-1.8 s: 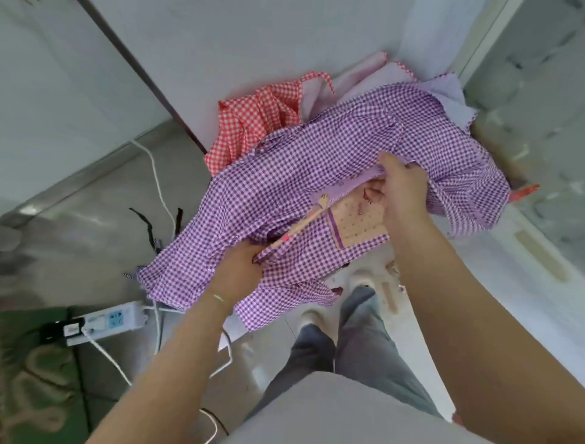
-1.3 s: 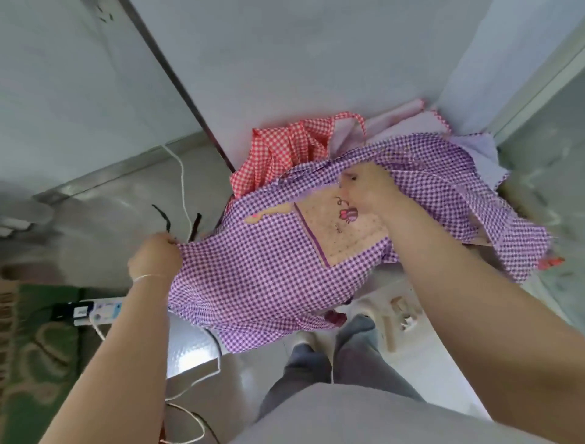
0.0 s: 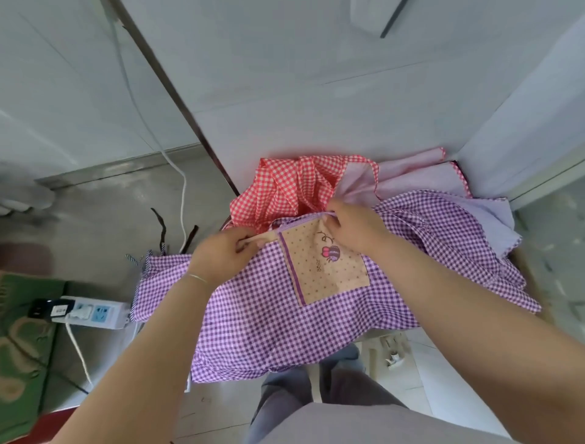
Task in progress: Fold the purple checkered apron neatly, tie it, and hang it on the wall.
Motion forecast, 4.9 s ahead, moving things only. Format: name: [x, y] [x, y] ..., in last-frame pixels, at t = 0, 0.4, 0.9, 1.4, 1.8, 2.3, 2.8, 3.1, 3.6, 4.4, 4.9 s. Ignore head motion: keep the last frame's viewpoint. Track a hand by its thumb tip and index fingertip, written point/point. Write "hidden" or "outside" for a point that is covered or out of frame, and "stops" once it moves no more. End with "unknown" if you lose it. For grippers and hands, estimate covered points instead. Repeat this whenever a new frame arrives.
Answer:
purple checkered apron: [320, 284] [321, 287] [319, 288] [333, 281] [354, 280] [378, 269] [375, 270] [380, 268] [404, 265] [358, 262] [331, 281]
left hand: [263, 237]/[256, 239] [245, 227]/[242, 222] [304, 284]/[309, 243] [324, 258]/[316, 216] [341, 255]/[335, 222] [338, 212]/[351, 215] [339, 236]/[334, 212] [384, 250]/[354, 209] [388, 251]/[354, 213] [315, 322]/[302, 311] [231, 354]/[239, 345]
right hand: [324, 214]/[329, 219] [326, 225]/[329, 212] [417, 240]/[419, 234] [476, 215]/[474, 202] [530, 217]/[534, 220] [496, 281]/[515, 312] [522, 260]/[520, 289] [523, 256]/[538, 284] outside [369, 299]/[368, 270] [261, 384]/[286, 360]

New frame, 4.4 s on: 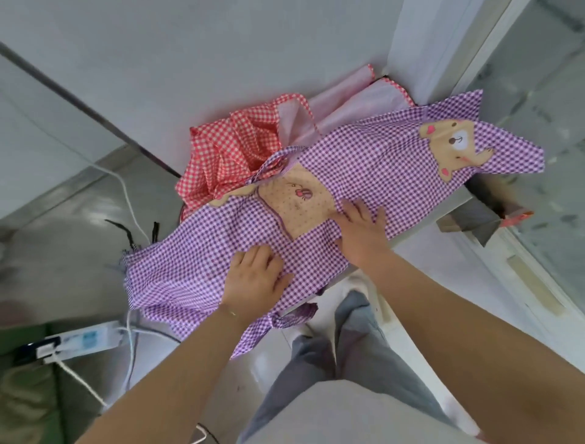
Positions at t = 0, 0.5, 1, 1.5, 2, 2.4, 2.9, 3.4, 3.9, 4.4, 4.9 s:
purple checkered apron: [315, 206] [295, 232] [285, 250] [281, 248] [275, 252] [286, 237] [287, 219] [297, 215] [304, 223] [298, 228] [297, 220]
left hand: [289, 274]/[274, 269] [222, 333]/[226, 322] [229, 377]/[232, 327] [236, 405]/[241, 352] [196, 273]/[205, 273] [194, 248]/[203, 244] [212, 228]/[203, 235] [291, 271]/[281, 254] [298, 319]/[305, 272] [274, 317]/[278, 277] [249, 272]/[251, 271]
right hand: [338, 238]/[330, 212] [261, 350]/[280, 322] [256, 329]/[269, 321] [262, 308]/[268, 319] [241, 325]/[245, 310] [255, 305]/[288, 284] [334, 226]/[336, 232] [349, 172]/[357, 166] [334, 219]/[328, 192] [324, 228]/[318, 204] [312, 272]/[299, 244]

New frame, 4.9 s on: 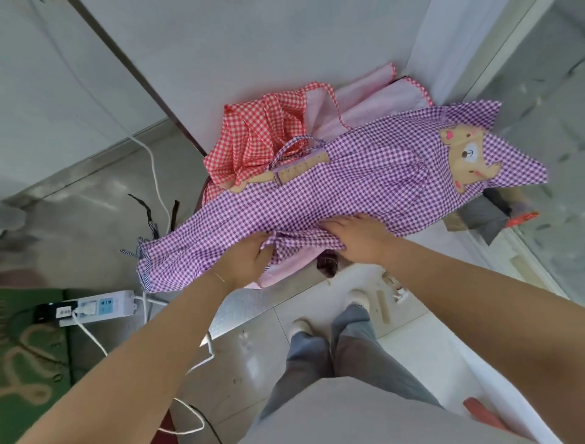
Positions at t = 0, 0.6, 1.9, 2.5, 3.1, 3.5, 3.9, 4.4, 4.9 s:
purple checkered apron: [320, 197] [319, 188] [319, 196] [326, 206] [341, 198] [345, 188] [362, 180] [348, 193] [352, 186]
left hand: [274, 240]/[273, 243] [272, 264]/[251, 244] [315, 204]/[304, 179] [303, 245]/[331, 210] [356, 199]/[350, 174] [364, 204]/[349, 173] [369, 207]/[348, 172] [369, 205]/[351, 175] [377, 213]/[371, 178]
right hand: [330, 249]/[318, 223] [339, 201]/[339, 203] [316, 184]/[321, 182] [382, 198]/[380, 202] [419, 183]/[418, 186] [525, 112]/[522, 116] outside [449, 148]/[456, 170] [544, 101]/outside

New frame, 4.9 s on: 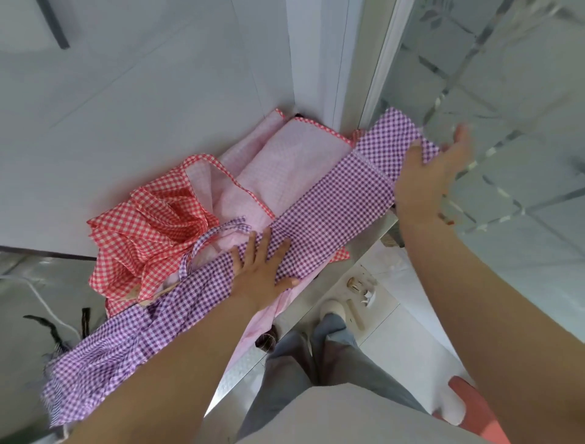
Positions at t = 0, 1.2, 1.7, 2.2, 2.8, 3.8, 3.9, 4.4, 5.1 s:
purple checkered apron: [261, 261] [243, 277] [231, 282] [235, 279] [232, 284] [227, 287] [228, 287] [224, 288] [231, 284]
left hand: [298, 275]/[285, 236] [162, 314]/[153, 307] [98, 370]/[107, 363] [52, 412]/[62, 406] [84, 404]/[73, 391] [65, 371]/[80, 361] [42, 384]/[51, 379] [182, 338]/[186, 320] [290, 271]/[276, 241]
right hand: [415, 145]/[451, 132] [186, 325]/[172, 301] [178, 318]/[171, 290] [176, 317]/[169, 290] [177, 318]/[169, 291] [171, 326]/[171, 292] [171, 326]/[170, 292] [183, 309]/[171, 282] [289, 246]/[286, 227]

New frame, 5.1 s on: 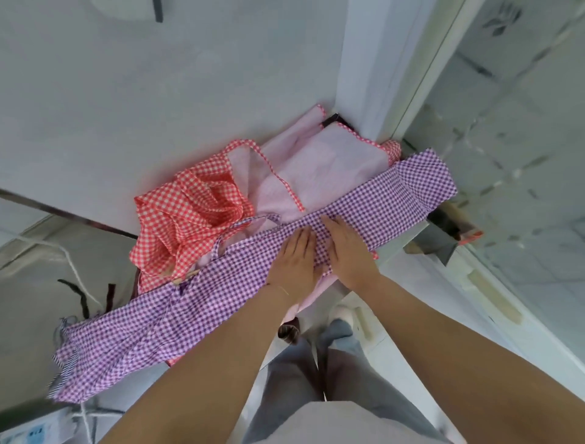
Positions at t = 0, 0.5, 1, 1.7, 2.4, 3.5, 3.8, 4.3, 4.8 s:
purple checkered apron: [265, 270] [284, 252] [334, 243] [292, 258] [298, 267] [257, 269] [322, 226] [309, 258] [253, 290]
left hand: [325, 263]/[311, 233] [359, 228]/[351, 202] [364, 229]/[365, 193] [359, 166]/[358, 191] [306, 227]/[300, 211] [326, 261]/[295, 224] [347, 242]/[325, 197] [326, 207]/[324, 220] [314, 195]/[319, 220]
right hand: [327, 238]/[323, 220] [403, 199]/[407, 208] [420, 186]/[405, 192] [344, 257]/[334, 231] [332, 278]/[322, 245] [364, 220]/[371, 208] [394, 185]/[405, 179] [356, 214]/[372, 212] [312, 270]/[307, 240]

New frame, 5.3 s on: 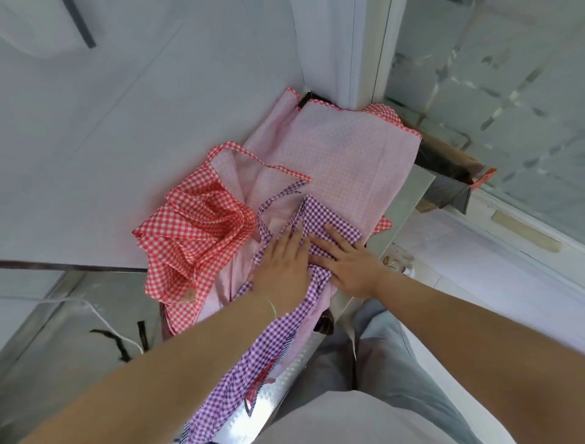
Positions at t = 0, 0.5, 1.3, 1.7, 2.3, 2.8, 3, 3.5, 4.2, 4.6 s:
purple checkered apron: [283, 307] [283, 280] [281, 278] [272, 291] [277, 293] [284, 290] [289, 289] [314, 279] [314, 279] [305, 284]
left hand: [306, 266]/[299, 238] [308, 310]/[299, 263] [290, 257]/[302, 240] [255, 235]/[267, 249] [287, 228]/[252, 209] [294, 232]/[284, 212] [299, 219]/[293, 206] [308, 216]/[317, 208] [293, 210]/[316, 234] [303, 232]/[310, 233]
right hand: [323, 277]/[308, 254] [320, 241]/[331, 227] [324, 233]/[319, 223] [293, 285]/[282, 259] [283, 321]/[280, 280] [302, 243]/[307, 217] [311, 235]/[310, 218] [328, 209]/[329, 194] [329, 216]/[329, 207] [321, 256]/[316, 250]

